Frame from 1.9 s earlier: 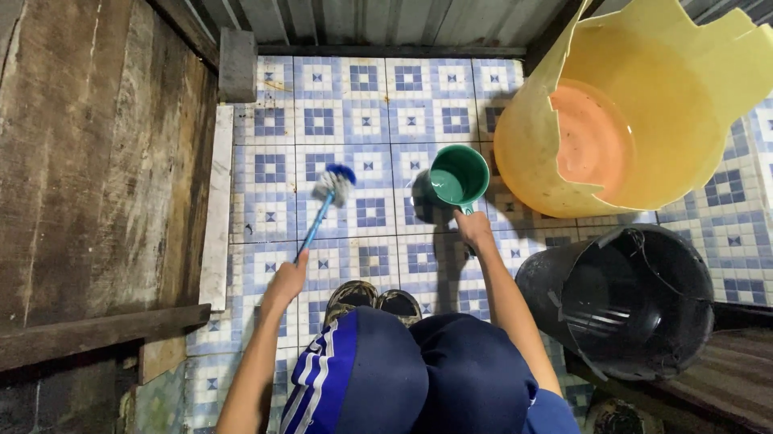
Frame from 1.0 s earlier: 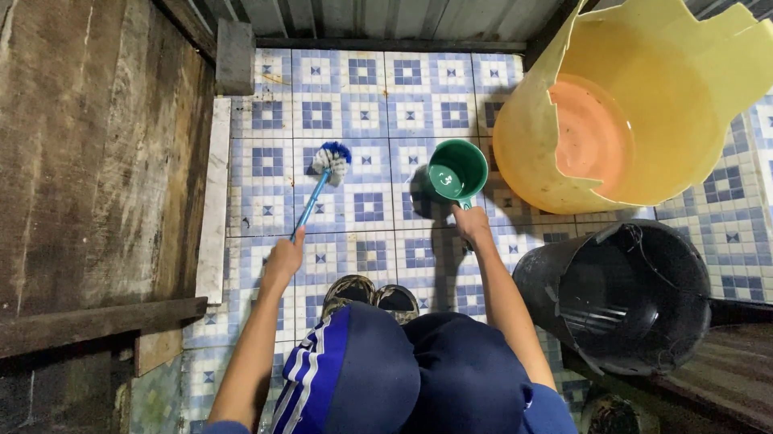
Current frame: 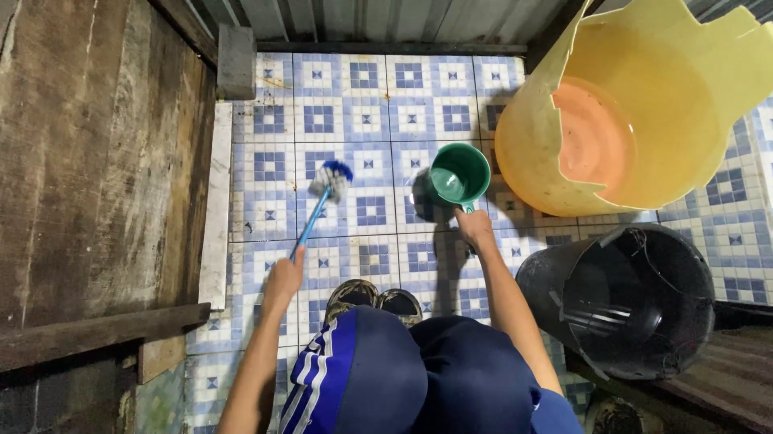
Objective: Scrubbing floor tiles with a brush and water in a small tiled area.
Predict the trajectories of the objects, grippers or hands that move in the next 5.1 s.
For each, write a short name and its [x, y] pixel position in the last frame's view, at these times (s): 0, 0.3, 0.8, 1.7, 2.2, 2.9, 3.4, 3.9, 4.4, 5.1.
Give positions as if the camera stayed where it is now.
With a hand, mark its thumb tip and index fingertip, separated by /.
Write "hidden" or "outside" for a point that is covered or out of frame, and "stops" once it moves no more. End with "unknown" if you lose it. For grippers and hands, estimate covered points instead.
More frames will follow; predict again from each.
blue long-handled scrub brush: [321, 204] [321, 205] [326, 188] [323, 204] [327, 203] [315, 212] [322, 225] [322, 214] [324, 185] [315, 197]
left hand: [306, 247]/[300, 278] [309, 248]/[302, 280] [313, 229]/[304, 258] [307, 245]/[296, 274] [307, 247]/[306, 269] [300, 266]/[303, 288] [303, 279]/[301, 302] [308, 263]/[304, 288] [312, 233]/[312, 261] [301, 247]/[295, 272]

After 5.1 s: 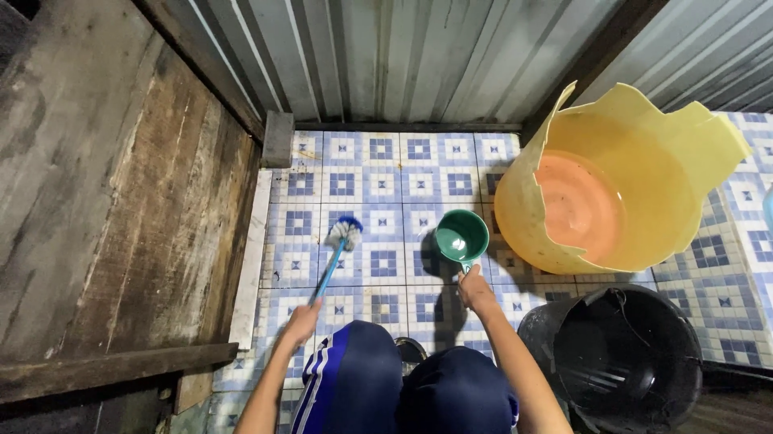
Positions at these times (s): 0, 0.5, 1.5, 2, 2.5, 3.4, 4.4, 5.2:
blue long-handled scrub brush: [336, 256] [337, 246] [333, 254] [332, 267] [335, 263] [346, 238] [341, 264] [350, 239]
left hand: [322, 297]/[316, 320] [325, 289]/[323, 310] [324, 295]/[319, 322] [323, 313]/[324, 340] [324, 310]/[324, 335] [335, 282]/[336, 305] [329, 312]/[324, 337] [338, 283]/[333, 307]
right hand: [461, 271]/[468, 277] [464, 288]/[471, 275] [462, 288]/[472, 276] [460, 289]/[471, 274] [459, 289]/[474, 270] [455, 289]/[473, 271] [463, 287]/[476, 272] [462, 288]/[477, 271]

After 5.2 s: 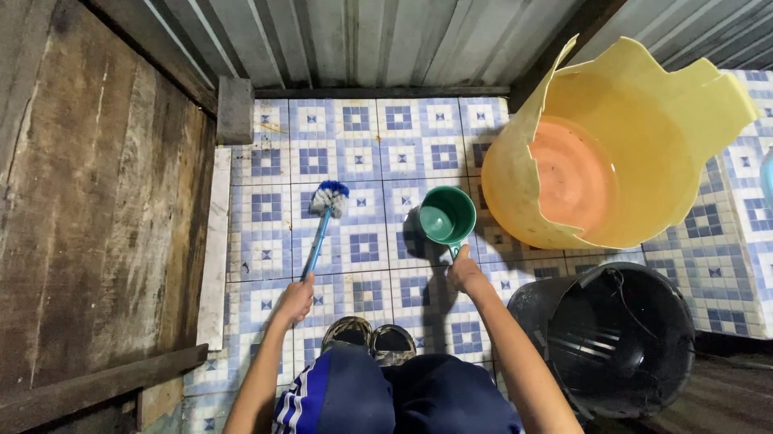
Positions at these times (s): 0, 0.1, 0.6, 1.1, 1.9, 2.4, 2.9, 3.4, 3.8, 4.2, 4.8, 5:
blue long-handled scrub brush: [322, 224] [323, 224] [324, 225] [321, 225] [317, 222] [321, 210] [330, 208] [324, 211] [314, 236] [319, 233] [320, 226] [309, 232]
left hand: [311, 275]/[307, 301] [313, 277]/[310, 303] [311, 279]/[307, 305] [307, 277]/[302, 303] [294, 271]/[286, 285] [297, 260]/[289, 277] [309, 253]/[295, 267] [303, 257]/[287, 273] [285, 283]/[272, 309] [295, 282]/[288, 310] [298, 277]/[287, 295] [285, 283]/[273, 299]

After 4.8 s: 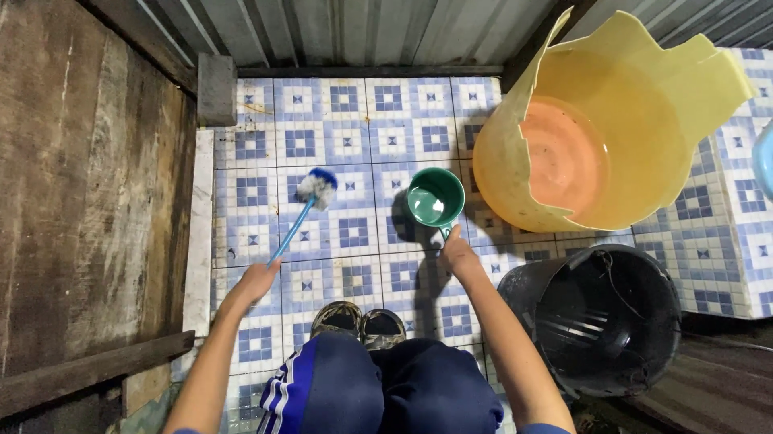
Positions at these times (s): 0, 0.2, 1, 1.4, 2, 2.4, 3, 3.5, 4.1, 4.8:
blue long-handled scrub brush: [306, 210] [295, 216] [316, 191] [297, 234] [305, 225] [313, 220] [302, 240] [307, 226] [312, 228] [307, 246]
left hand: [283, 261]/[272, 280] [270, 267]/[258, 284] [295, 241]/[285, 264] [263, 288]/[253, 316] [279, 276]/[271, 298] [290, 269]/[281, 290] [278, 291]/[271, 321] [285, 277]/[279, 299] [290, 280]/[284, 305] [283, 300]/[277, 326]

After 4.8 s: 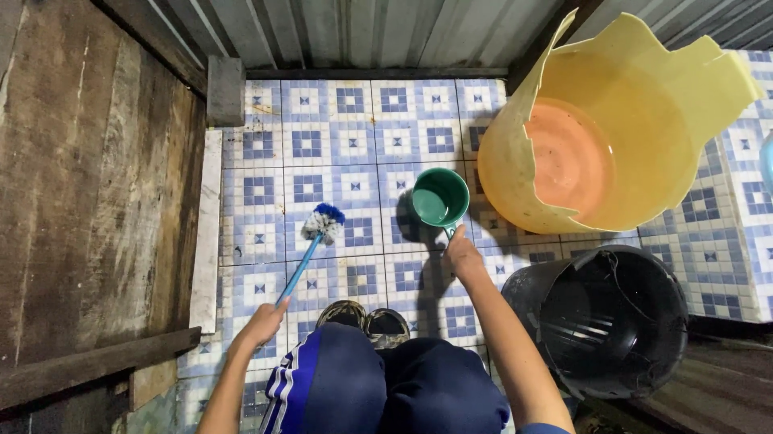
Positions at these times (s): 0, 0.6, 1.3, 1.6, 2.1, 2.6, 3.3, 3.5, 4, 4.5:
blue long-handled scrub brush: [313, 246] [314, 245] [331, 211] [321, 234] [337, 206] [339, 208] [333, 222] [328, 233] [334, 226] [324, 226]
green plastic water dipper: [440, 199] [439, 200] [441, 202] [442, 201] [424, 183] [416, 187] [444, 196] stops
left hand: [289, 299]/[283, 325] [288, 297]/[281, 324] [308, 263]/[297, 279] [298, 289]/[288, 305] [316, 257]/[306, 272] [311, 255]/[305, 281] [305, 270]/[301, 296] [298, 280]/[295, 307] [303, 279]/[308, 288] [290, 287]/[297, 268]
right hand: [453, 250]/[459, 237] [454, 251]/[461, 234] [451, 252]/[462, 235] [443, 248]/[458, 237] [422, 226]/[428, 233] [423, 221]/[426, 233] [441, 222]/[440, 254] [441, 221]/[439, 253] [437, 235]/[445, 226] [439, 234]/[455, 212]

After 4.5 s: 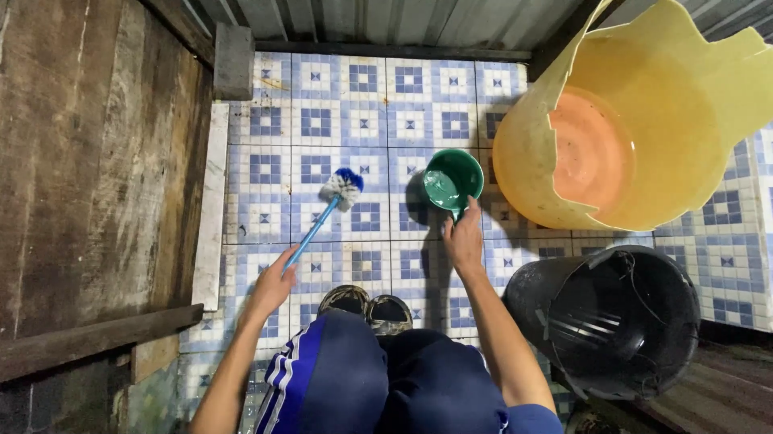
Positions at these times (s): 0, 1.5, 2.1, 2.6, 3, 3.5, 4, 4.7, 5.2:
blue long-handled scrub brush: [331, 209] [337, 199] [334, 201] [346, 192] [326, 211] [319, 217] stops
left hand: [294, 270]/[302, 250] [303, 257]/[305, 244] [296, 262]/[296, 254] [299, 256]/[318, 226] [284, 286]/[304, 248] [281, 291]/[301, 252] [287, 295]/[305, 256] [294, 292]/[309, 251] [284, 293]/[303, 251]

